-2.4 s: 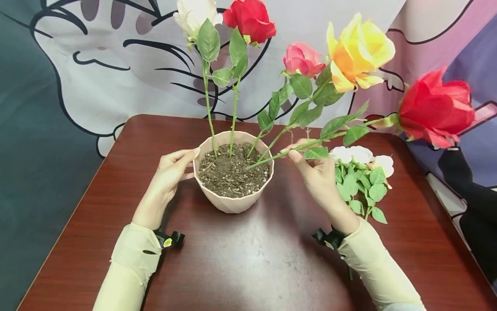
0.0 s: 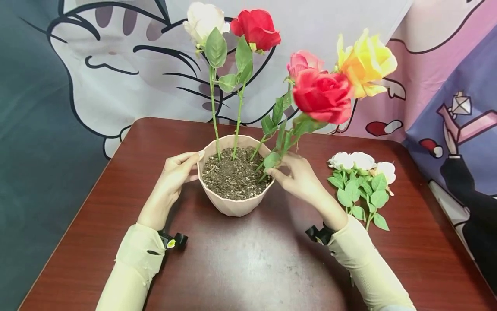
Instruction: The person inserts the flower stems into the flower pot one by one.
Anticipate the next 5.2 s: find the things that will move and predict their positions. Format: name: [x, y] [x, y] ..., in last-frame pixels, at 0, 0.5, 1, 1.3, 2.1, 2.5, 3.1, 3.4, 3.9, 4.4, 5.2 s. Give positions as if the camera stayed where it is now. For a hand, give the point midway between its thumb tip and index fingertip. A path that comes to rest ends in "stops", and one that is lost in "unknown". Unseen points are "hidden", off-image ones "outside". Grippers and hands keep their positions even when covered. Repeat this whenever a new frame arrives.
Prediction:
large red rose: [301, 130] [324, 158] stops
white rose: [342, 191] [342, 191] [342, 191] [342, 191] [342, 191] [342, 191] [349, 206] [348, 206] [349, 204] [373, 190] outside
right hand: [266, 168] [266, 174] [307, 182] [342, 188] [359, 209] [351, 222] [347, 232] [345, 234] [346, 234] [358, 226] [408, 217]

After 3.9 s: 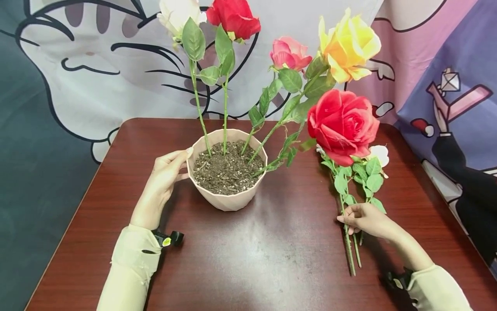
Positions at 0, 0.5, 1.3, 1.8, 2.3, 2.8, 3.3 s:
white rose: [341, 192] [364, 177] outside [425, 92] [234, 70] [210, 79] [191, 92]
right hand: [342, 221] [353, 212] [398, 201] [290, 159] [219, 134] [212, 140] [206, 145]

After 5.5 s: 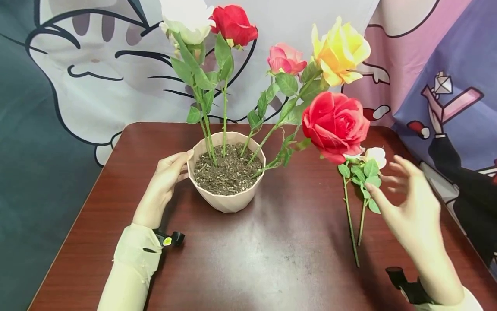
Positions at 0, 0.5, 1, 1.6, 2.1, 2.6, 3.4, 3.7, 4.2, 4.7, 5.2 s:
white rose: [346, 187] [346, 187] [345, 187] [349, 183] [354, 177] [364, 171] [460, 191] [454, 193] [397, 131] [251, 94] [230, 90]
right hand: [382, 173] [352, 199] [349, 214] [350, 217] [353, 211] [358, 206] [401, 197] [378, 197] [280, 159] [231, 145] [228, 146]

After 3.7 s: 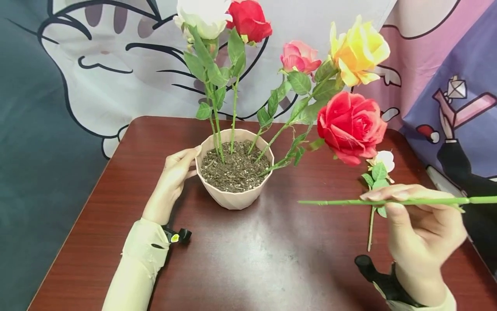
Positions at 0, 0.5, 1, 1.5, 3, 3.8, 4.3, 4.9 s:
white rose: [478, 200] [419, 135] [263, 92] [242, 87] [252, 89] stops
right hand: [393, 202] [294, 159] [242, 142] [238, 144] [241, 146] [296, 218] [354, 205] [373, 215]

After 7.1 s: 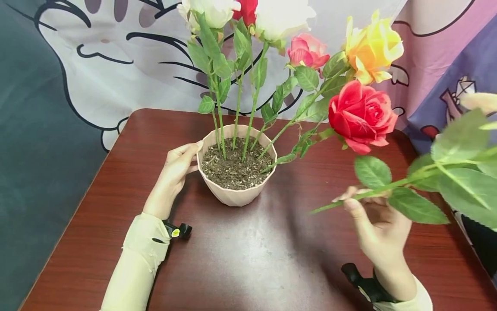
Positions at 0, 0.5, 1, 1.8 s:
short pale pink rose: [431, 173] [328, 125] [237, 106] [243, 108]
right hand: [350, 196] [259, 167] [228, 150] [233, 151]

